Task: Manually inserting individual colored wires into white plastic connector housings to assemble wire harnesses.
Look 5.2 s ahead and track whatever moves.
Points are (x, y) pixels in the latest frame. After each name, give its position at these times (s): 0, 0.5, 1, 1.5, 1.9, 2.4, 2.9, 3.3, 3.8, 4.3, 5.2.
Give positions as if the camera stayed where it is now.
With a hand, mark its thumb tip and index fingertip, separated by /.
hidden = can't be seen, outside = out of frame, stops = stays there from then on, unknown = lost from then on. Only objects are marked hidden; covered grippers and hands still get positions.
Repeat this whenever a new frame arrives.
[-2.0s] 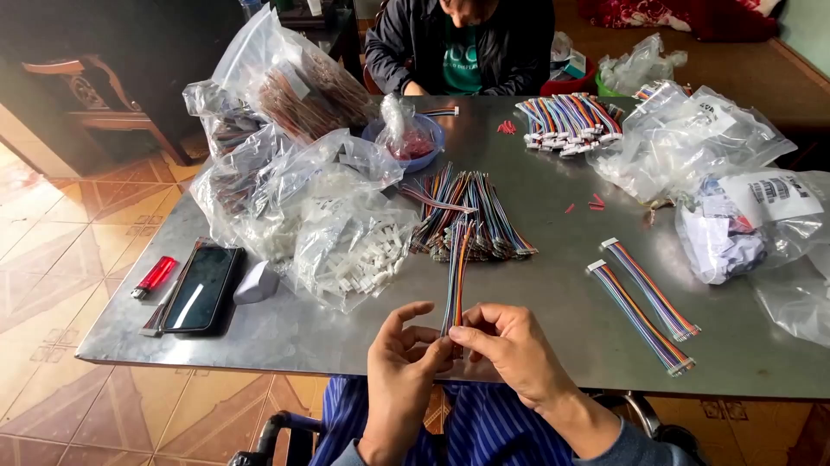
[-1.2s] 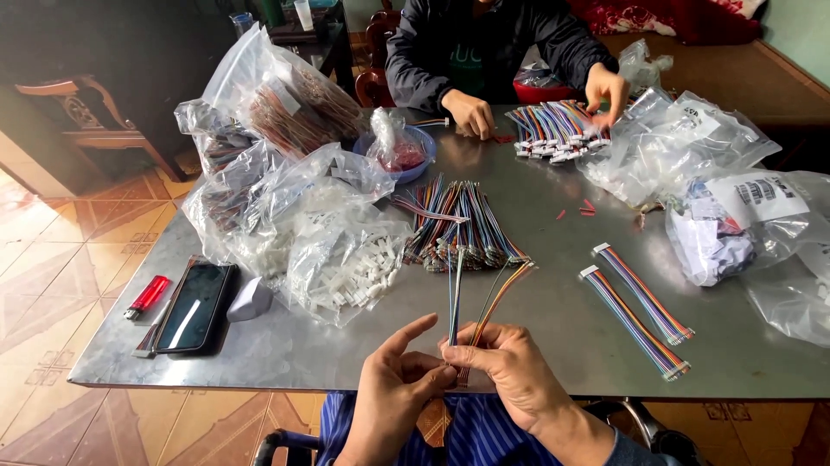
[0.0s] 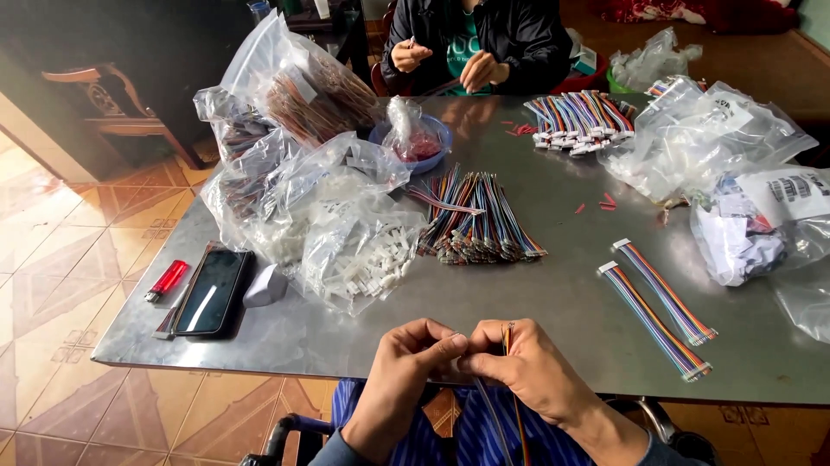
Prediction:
multicolored wire harness: (501, 395) (505, 371) (525, 356) (527, 358) (513, 351) (514, 352) (526, 365) (537, 372) (527, 360) (524, 360) (498, 329)
left hand: (466, 339)/(457, 352) (463, 320)/(461, 327) (404, 281)/(406, 273) (460, 319)/(461, 320) (454, 316)/(462, 307) (458, 319)/(466, 308) (457, 327)/(470, 310) (465, 331)/(475, 311) (467, 329)/(475, 313) (465, 327)/(473, 310) (459, 326)/(471, 310)
right hand: (459, 361)/(469, 371) (465, 336)/(471, 342) (485, 327)/(491, 339) (488, 323)/(497, 340) (476, 333)/(485, 348) (475, 333)/(486, 347) (479, 337)/(503, 352) (484, 339)/(491, 350) (481, 330)/(497, 353) (478, 329)/(488, 347) (473, 332)/(478, 349)

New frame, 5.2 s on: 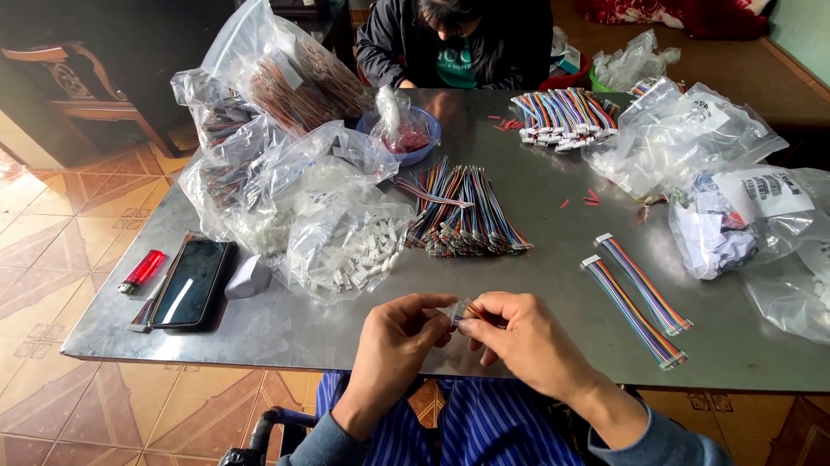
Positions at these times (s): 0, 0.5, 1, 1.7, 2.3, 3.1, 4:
multicolored wire harness: (485, 321) (479, 322) (508, 318) (465, 307) (477, 357) (498, 400) (521, 389)
white plastic connector housing: (456, 312) (455, 309) (493, 251) (457, 240) (468, 296) hidden (453, 329)
left hand: (447, 318)/(459, 302) (453, 315)/(456, 329) (514, 372)/(507, 347) (481, 372)/(471, 384) (482, 423)/(464, 405) (453, 327)/(437, 349) (449, 330)/(456, 322)
right hand: (461, 324)/(466, 340) (460, 325)/(471, 345) (499, 268)/(488, 277) (463, 349)/(462, 353) (476, 321)/(475, 327) (453, 341)/(452, 351) (478, 329)/(479, 339)

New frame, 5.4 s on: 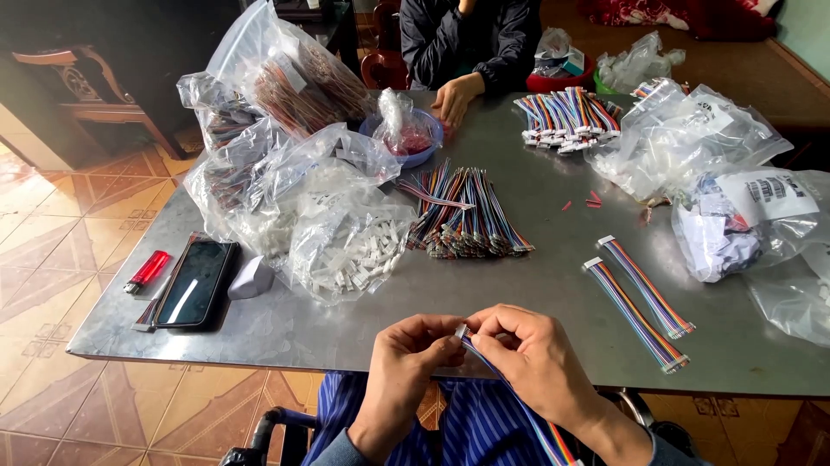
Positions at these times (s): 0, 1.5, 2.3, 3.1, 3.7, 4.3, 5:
multicolored wire harness: (521, 399) (521, 387) (473, 339) (509, 367) hidden hidden (616, 300)
white plastic connector housing: (462, 331) (457, 327) (456, 323) (455, 307) hidden hidden (572, 255)
multicolored wire harness: hidden hidden hidden hidden hidden (532, 209) (475, 284)
left hand: (458, 339)/(464, 325) (455, 332)/(458, 319) (455, 325)/(456, 340) (446, 298)/(443, 332) (456, 315)/(461, 316) (456, 324)/(460, 330) (468, 347)/(467, 352)
right hand: (478, 335)/(484, 358) (467, 330)/(470, 345) (465, 331)/(468, 345) (463, 342)/(484, 355) (544, 252)/(559, 257) (557, 230)/(554, 232) (465, 336)/(473, 342)

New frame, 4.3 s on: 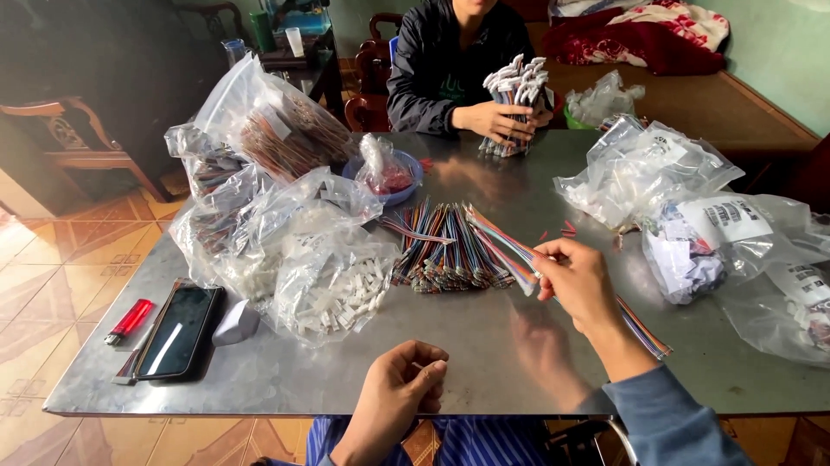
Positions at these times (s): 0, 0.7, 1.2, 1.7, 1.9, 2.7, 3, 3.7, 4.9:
multicolored wire harness: (508, 243) (457, 320) (454, 330) (466, 343) (463, 343) (476, 399) (476, 423) (487, 398) (498, 378)
multicolored wire harness: (501, 256) (496, 273) stops
left hand: (441, 361)/(445, 367) (453, 385)/(452, 389) (444, 372)/(445, 385) (449, 390)/(449, 405) (450, 395)/(449, 408) (451, 390)/(446, 391) (452, 371)/(436, 378) (443, 358)/(440, 356) (431, 351)/(436, 354)
right hand: (533, 263)/(531, 264) (450, 373)/(458, 378) (447, 368)/(450, 379) (437, 381)/(449, 386) (439, 379)/(454, 389) (448, 366)/(463, 378) (437, 393)/(432, 392) (449, 365)/(453, 375) (465, 358)/(465, 370)

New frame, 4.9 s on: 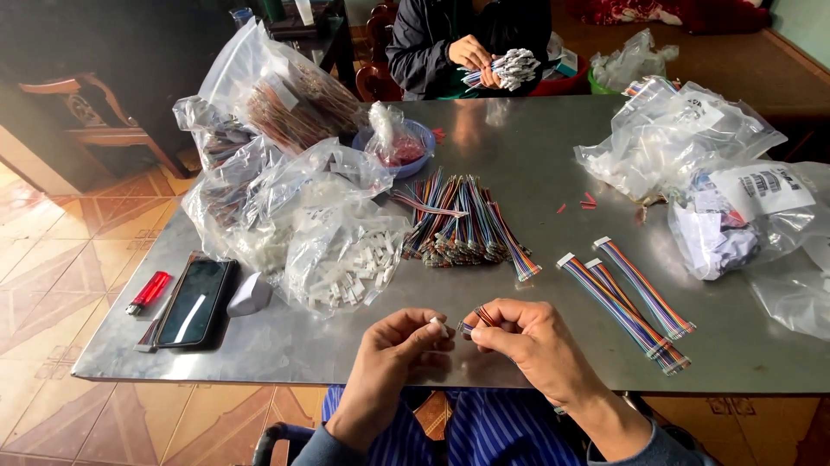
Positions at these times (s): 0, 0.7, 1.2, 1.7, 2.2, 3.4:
multicolored wire harness: (508, 352) (478, 337) (484, 339) (512, 377) (486, 343) (471, 335)
white plastic connector housing: (438, 324) (447, 328) (451, 332) (449, 333) (453, 333) (450, 324)
left hand: (440, 324)/(445, 326) (443, 327)/(453, 315) (444, 335)/(456, 318) (447, 339)/(455, 323) (448, 340)/(456, 324) (450, 330)/(453, 346)
right hand: (474, 331)/(474, 343) (461, 341)/(470, 359) (465, 342)/(471, 362) (462, 346)/(469, 359) (459, 341)/(463, 359) (457, 336)/(468, 358)

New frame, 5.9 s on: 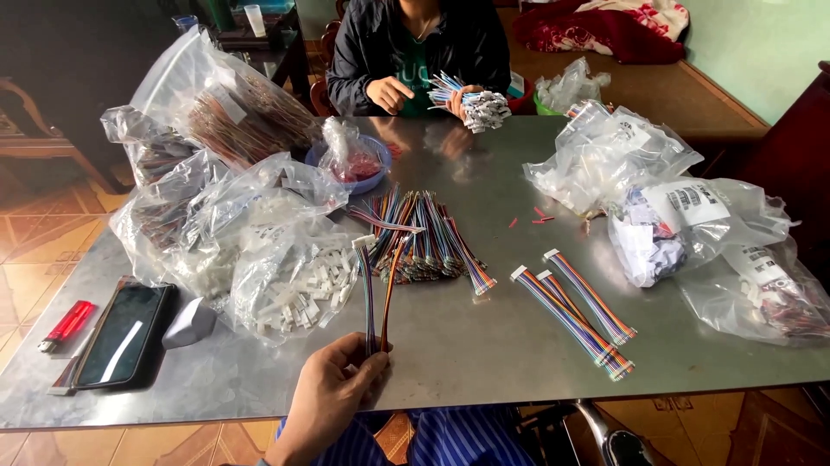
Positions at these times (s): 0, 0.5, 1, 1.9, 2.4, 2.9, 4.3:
multicolored wire harness: (377, 311) (378, 305) (375, 306) (376, 300) (399, 316) (411, 330) (460, 440)
white plastic connector housing: (363, 241) (362, 240) (360, 242) (363, 232) (366, 253) (389, 262) hidden
left hand: (386, 353)/(391, 361) (384, 356)/(389, 365) (382, 355)/(387, 365) (381, 347)/(385, 348) (415, 372)/(403, 343) (419, 395)/(401, 339) (410, 365)/(399, 386)

